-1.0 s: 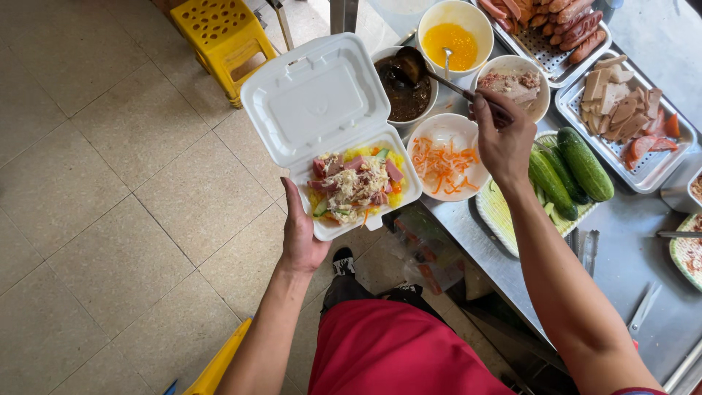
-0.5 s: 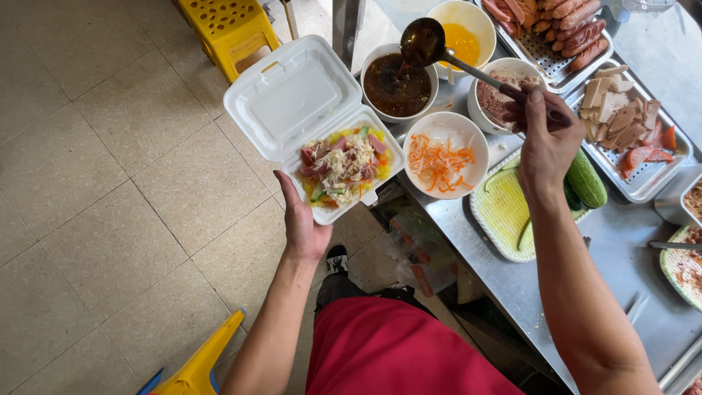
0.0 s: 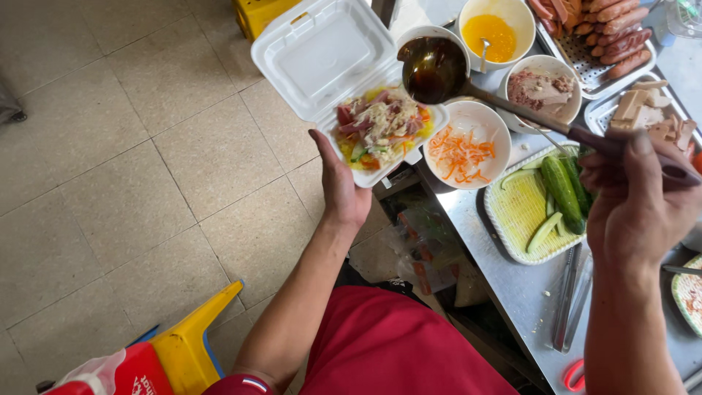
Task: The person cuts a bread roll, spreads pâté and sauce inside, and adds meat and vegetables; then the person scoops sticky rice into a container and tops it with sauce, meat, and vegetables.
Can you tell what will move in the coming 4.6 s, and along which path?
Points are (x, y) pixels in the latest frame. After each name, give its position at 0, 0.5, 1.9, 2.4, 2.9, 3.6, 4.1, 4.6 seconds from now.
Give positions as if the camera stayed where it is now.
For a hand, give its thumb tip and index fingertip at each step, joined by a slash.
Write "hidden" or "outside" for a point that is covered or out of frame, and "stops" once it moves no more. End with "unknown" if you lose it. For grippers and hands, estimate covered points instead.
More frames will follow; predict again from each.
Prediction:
white foam takeaway box with sticky rice: (351, 93) (348, 105) (412, 148) (576, 235) (654, 256) (679, 222) outside outside
metal ladle with dark handle: (526, 113) (509, 127) hidden (478, 110) stops
metal tongs: (573, 296) (573, 296) (573, 296) (573, 296) outside outside outside hidden
left hand: (313, 136)/(332, 114) (295, 155)/(330, 127) (342, 166)/(382, 158) (508, 206)/(543, 222) (600, 235)/(622, 241) (631, 197)/(650, 215) (653, 202)/(670, 225) (684, 272)/(687, 315)
right hand: (629, 148)/(610, 151) (642, 221)/(611, 211) (477, 145)/(483, 134) (595, 304)/(619, 306) outside outside outside (658, 372)/(644, 353)

